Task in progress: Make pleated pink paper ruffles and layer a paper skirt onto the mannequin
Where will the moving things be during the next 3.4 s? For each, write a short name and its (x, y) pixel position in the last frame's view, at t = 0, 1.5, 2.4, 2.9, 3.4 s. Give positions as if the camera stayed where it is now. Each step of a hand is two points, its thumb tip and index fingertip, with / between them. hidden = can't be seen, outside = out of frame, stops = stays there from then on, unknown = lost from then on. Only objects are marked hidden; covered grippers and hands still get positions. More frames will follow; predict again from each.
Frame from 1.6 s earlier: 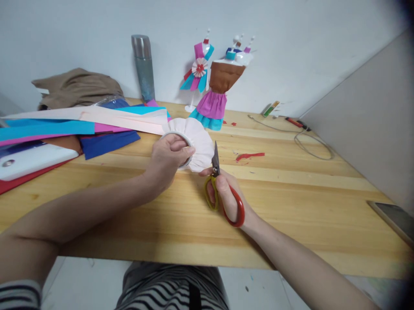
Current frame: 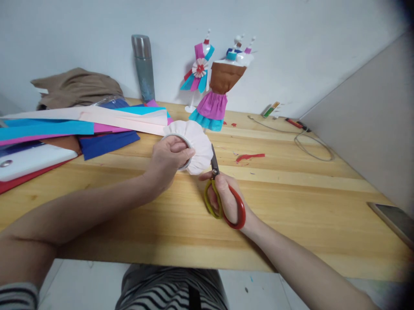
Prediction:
right hand: (216, 173)/(200, 182) (205, 175)/(205, 171) (226, 170)/(211, 173) (221, 175)/(207, 179) (218, 175)/(205, 178)

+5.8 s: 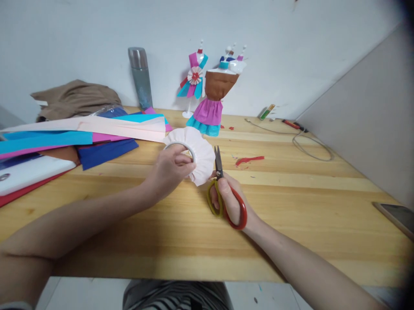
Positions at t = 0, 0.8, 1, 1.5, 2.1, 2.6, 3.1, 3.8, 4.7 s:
red and yellow handled scissors: (224, 190) (226, 190) (226, 191) (226, 190) (226, 190) (224, 190) (243, 171) (212, 210) (181, 223)
pleated pale pink paper ruffle: (200, 150) (203, 146) (203, 146) (202, 146) (201, 146) (196, 145) (197, 151) (171, 104) (172, 104)
thin white tape roll: (180, 159) (180, 155) (180, 155) (180, 155) (179, 155) (176, 155) (180, 159) (153, 122) (152, 123)
left hand: (197, 166)/(198, 154) (194, 168)/(182, 166) (192, 168)/(182, 166) unknown
right hand: (218, 178)/(204, 181) (221, 182)/(205, 181) (221, 182)/(205, 181) (221, 179)/(202, 180) (221, 177)/(206, 180) (218, 180)/(204, 179) (224, 165)/(229, 162) (207, 213)/(204, 195) (181, 180)/(174, 169)

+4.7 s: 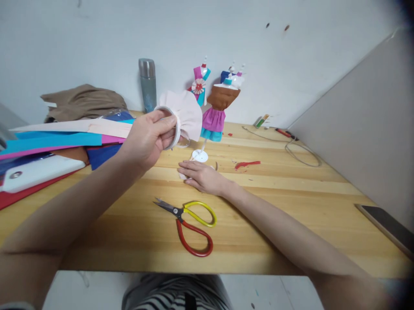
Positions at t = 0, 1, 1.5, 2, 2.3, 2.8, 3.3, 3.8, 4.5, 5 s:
pleated pale pink paper ruffle: (186, 112) (185, 115) (186, 113) (189, 120) (189, 119) (188, 128) (192, 151) (195, 169) (200, 176) (195, 172)
thin white tape roll: (167, 127) (167, 127) (167, 127) (172, 132) (172, 131) (172, 135) (176, 150) (179, 161) (185, 166) (181, 162)
pale pink paper offcut strip: (191, 171) (229, 185) (230, 183) (228, 187) (243, 167) (242, 168) (245, 169) (255, 166) (256, 162) (224, 157)
red paper scrap: (247, 164) (247, 164) (247, 164) (247, 164) (240, 157) (237, 155) (238, 160) stops
left hand: (176, 119)/(180, 116) (178, 120)/(183, 114) (177, 119)/(183, 116) (182, 126)/(184, 125) (182, 125)/(183, 123) (187, 138)/(183, 132) unknown
right hand: (186, 181)/(178, 171) (229, 165)/(221, 156) (237, 164)/(233, 153) (218, 176)/(215, 172) (236, 159)/(233, 158) (237, 159)/(236, 163) (244, 182)/(254, 184) (260, 161)/(256, 160) (254, 158)/(253, 165) (244, 150)/(237, 150)

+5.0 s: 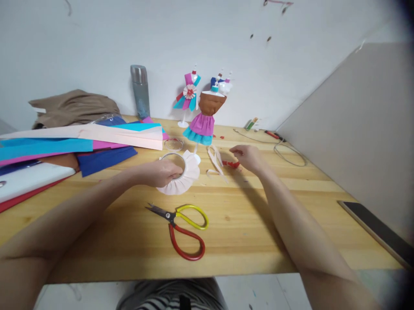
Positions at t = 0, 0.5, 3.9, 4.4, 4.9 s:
pleated pale pink paper ruffle: (186, 177) (186, 179) (197, 199) (193, 201) (194, 186)
thin white tape roll: (173, 166) (172, 169) (189, 179) (190, 177) (198, 162)
left hand: (173, 177)/(170, 180) (176, 177)/(170, 181) (180, 191)/(182, 199) (174, 174)/(190, 175) (186, 159)/(184, 166)
right hand: (235, 153)/(228, 153) (234, 162)/(233, 165) unknown

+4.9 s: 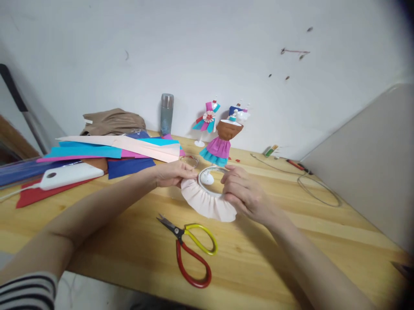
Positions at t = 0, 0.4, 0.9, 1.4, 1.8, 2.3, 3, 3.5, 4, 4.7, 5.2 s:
pleated pale pink paper ruffle: (207, 203) (207, 195) (210, 180) (213, 169) (211, 172) (205, 181) (217, 174) (215, 166) (206, 166) (209, 189) (208, 181)
thin white tape roll: (213, 181) (218, 179) hidden hidden hidden (223, 188) (215, 185) (215, 186) (218, 190) (217, 176) (224, 168)
left hand: (202, 176)/(199, 183) (201, 176)/(195, 177) (201, 167)/(195, 166) (202, 154)/(199, 155) (202, 157)/(198, 157) (197, 156)/(193, 159) (202, 162)/(204, 167) (213, 171)/(210, 173) (205, 164)/(201, 168) (207, 176)/(201, 179) (213, 173)/(204, 178)
right hand: (225, 195)/(224, 200) (224, 186)/(226, 196) (226, 171)/(236, 187) (225, 161)/(231, 174) (222, 164)/(231, 179) (217, 165)/(228, 185) (220, 161)/(227, 178) (227, 157)/(216, 175) (221, 165)/(218, 181) (223, 183)/(214, 186) (231, 175)/(222, 178)

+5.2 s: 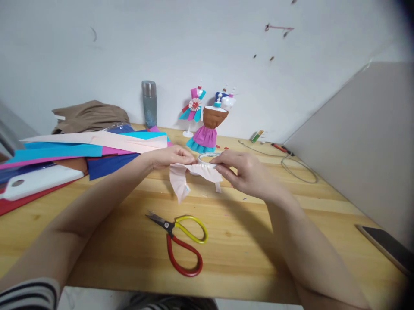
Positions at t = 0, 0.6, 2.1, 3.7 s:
red and yellow handled scissors: (179, 237) (179, 237) (201, 230) (230, 209)
pleated pale pink paper ruffle: (194, 173) (191, 182) (171, 187) (173, 188)
thin white tape roll: (210, 158) (201, 169) (189, 158) (182, 163)
left hand: (198, 164)/(190, 170) (189, 177)/(183, 181) (161, 171)/(163, 177) (161, 173)/(181, 173)
right hand: (216, 165)/(208, 169) (209, 173)/(203, 175) (216, 220)/(193, 208) (250, 208)/(207, 213)

